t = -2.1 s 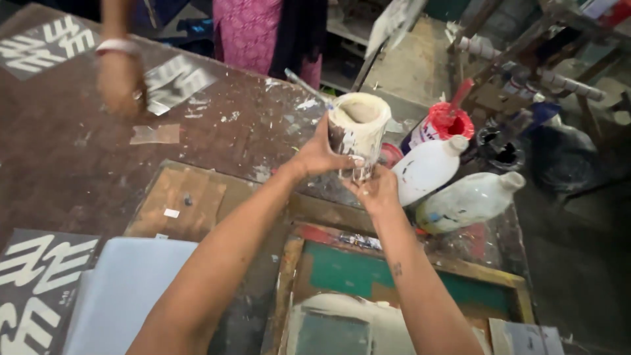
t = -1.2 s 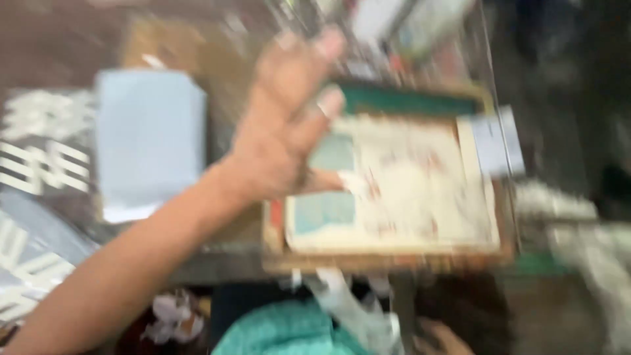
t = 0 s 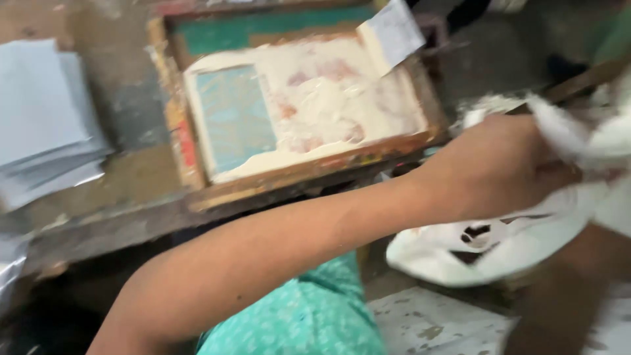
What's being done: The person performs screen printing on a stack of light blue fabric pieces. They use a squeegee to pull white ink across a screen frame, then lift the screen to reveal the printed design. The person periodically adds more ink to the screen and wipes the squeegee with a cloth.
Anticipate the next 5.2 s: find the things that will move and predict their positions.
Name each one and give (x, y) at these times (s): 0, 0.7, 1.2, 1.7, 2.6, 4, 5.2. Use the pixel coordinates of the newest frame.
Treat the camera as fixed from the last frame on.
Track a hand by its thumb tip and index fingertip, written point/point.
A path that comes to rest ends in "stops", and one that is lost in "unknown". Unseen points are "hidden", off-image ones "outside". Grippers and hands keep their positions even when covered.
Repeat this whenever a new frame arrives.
white cloth rag: (513, 232) (483, 197) (494, 168) (485, 211) (499, 221) (477, 225) (472, 219)
left hand: (567, 186)/(558, 164) (469, 224)/(475, 206) (467, 199)/(462, 204) (462, 240)/(473, 224) (442, 251)/(454, 241) (471, 240)/(459, 203) (457, 250)/(454, 234)

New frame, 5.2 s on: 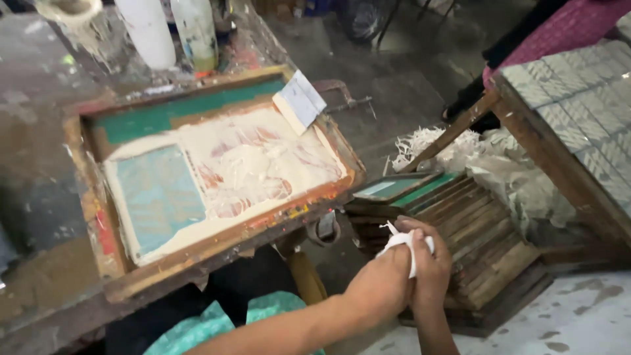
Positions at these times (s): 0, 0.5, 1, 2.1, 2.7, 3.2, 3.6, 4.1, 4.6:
white cloth rag: (404, 248) (426, 260) (326, 300) hidden hidden hidden hidden hidden hidden
small squeegee: (300, 102) (300, 102) (300, 102) (236, 143) (290, 163) (315, 171) (319, 162) (321, 161) (323, 158)
paint-stained bottle of yellowish liquid: (195, 35) (195, 35) (195, 35) (195, 35) (195, 35) (198, 9) (226, 44) (203, 90) (216, 103)
left hand: (408, 279)/(403, 264) (392, 309)/(412, 273) (243, 268)/(226, 229) (142, 296)/(123, 262) (165, 166)/(147, 136) (216, 30)/outside (233, 67)/(238, 20) (228, 121)/(249, 104) (236, 129)/(259, 106)
right hand: (419, 233)/(407, 225) (469, 229)/(457, 229) (380, 188)/(390, 174) (266, 154)/(255, 144) (318, 182)/(304, 166) (328, 194)/(332, 180) (325, 184)/(331, 169) (322, 177)/(330, 164) (325, 176)/(332, 164)

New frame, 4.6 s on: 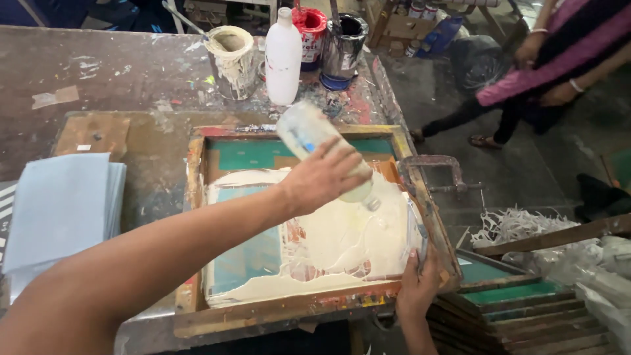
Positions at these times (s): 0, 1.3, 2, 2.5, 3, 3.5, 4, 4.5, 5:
small squeegee: (418, 235) (412, 226) (420, 224) (419, 221) (379, 186) (384, 202) (399, 233) (366, 214) (364, 217)
paint-stained bottle of yellowish liquid: (325, 153) (345, 70) stops
white plastic bottle: (283, 59) (303, 55) (319, 142) (317, 138) (318, 62) (289, 46) (281, 63) stops
wooden screen printing frame: (308, 225) (308, 225) (308, 225) (308, 225) (308, 225) (308, 225) (308, 225) (298, 209) (305, 216)
left hand: (337, 184)/(369, 168) (305, 79)/(281, 40) (334, 179)/(357, 169) (332, 176)/(357, 164) (316, 96)/(295, 52) (301, 66)/(267, 36) (252, 200)/(222, 158) (191, 274)/(161, 256) (188, 235)/(182, 219)
right hand: (413, 253)/(424, 240) (414, 268)/(427, 254) (413, 247)/(425, 235) (415, 246)/(424, 234) (392, 218)/(389, 201) (396, 241)/(400, 225) (414, 255)/(410, 238) (398, 236)/(390, 215) (401, 241)/(392, 217)

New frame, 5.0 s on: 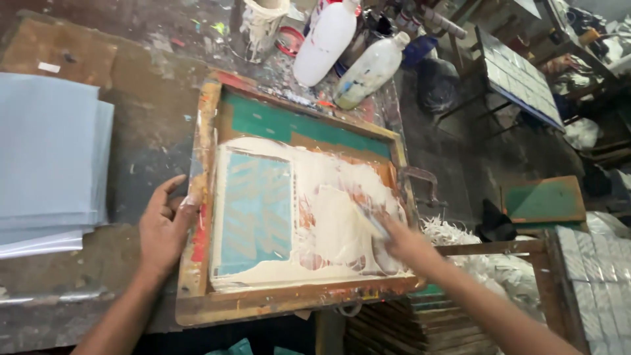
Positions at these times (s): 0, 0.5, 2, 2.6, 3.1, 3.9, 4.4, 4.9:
small squeegee: (373, 220) (357, 185) (358, 191) (334, 166) (358, 251) (299, 263) (372, 247) (397, 229)
right hand: (387, 245)/(382, 221) (370, 210)/(367, 192) (351, 193)/(358, 202) (337, 186)/(342, 181) (381, 258)/(357, 245) (328, 283)/(304, 262) (386, 261)/(360, 254) (401, 247)/(403, 235)

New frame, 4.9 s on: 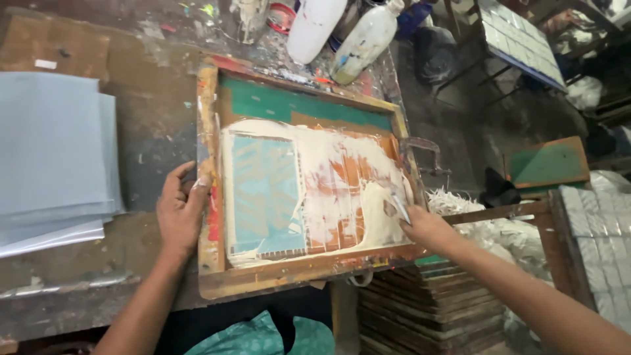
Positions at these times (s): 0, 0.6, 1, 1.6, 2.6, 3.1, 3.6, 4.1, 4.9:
small squeegee: (398, 205) (386, 198) (377, 187) (368, 209) (384, 169) (347, 173) (365, 169) (381, 199) (348, 177)
left hand: (205, 180)/(195, 166) (204, 181)/(191, 166) (205, 181)/(191, 164) (209, 179)/(196, 163) (214, 176)/(204, 161) stops
right hand: (403, 222)/(405, 210) (376, 201)/(379, 192) (367, 186)/(375, 182) (360, 200)/(366, 213) (378, 172)/(382, 173) (369, 187)/(352, 173) (380, 185)/(363, 172) (378, 185)/(378, 192) (352, 195)/(359, 196)

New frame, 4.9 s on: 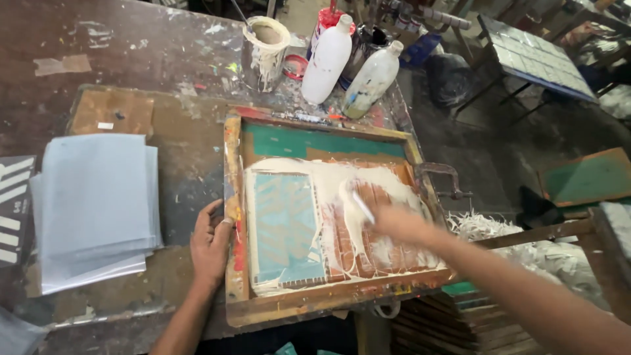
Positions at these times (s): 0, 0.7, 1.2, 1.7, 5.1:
small squeegee: (359, 207) (346, 180) (354, 243) (370, 204) hidden
wooden screen printing frame: (330, 212) (334, 216) (333, 217) (333, 208) (482, 192)
left hand: (228, 222)/(222, 205) (228, 224)/(222, 206) (227, 225)/(222, 207) (232, 221)/(227, 204) (336, 296)/(329, 250)
right hand: (364, 224)/(373, 225) (356, 191)/(352, 180) (376, 246)/(353, 242) (383, 223)/(378, 194) (489, 307)/(502, 305)

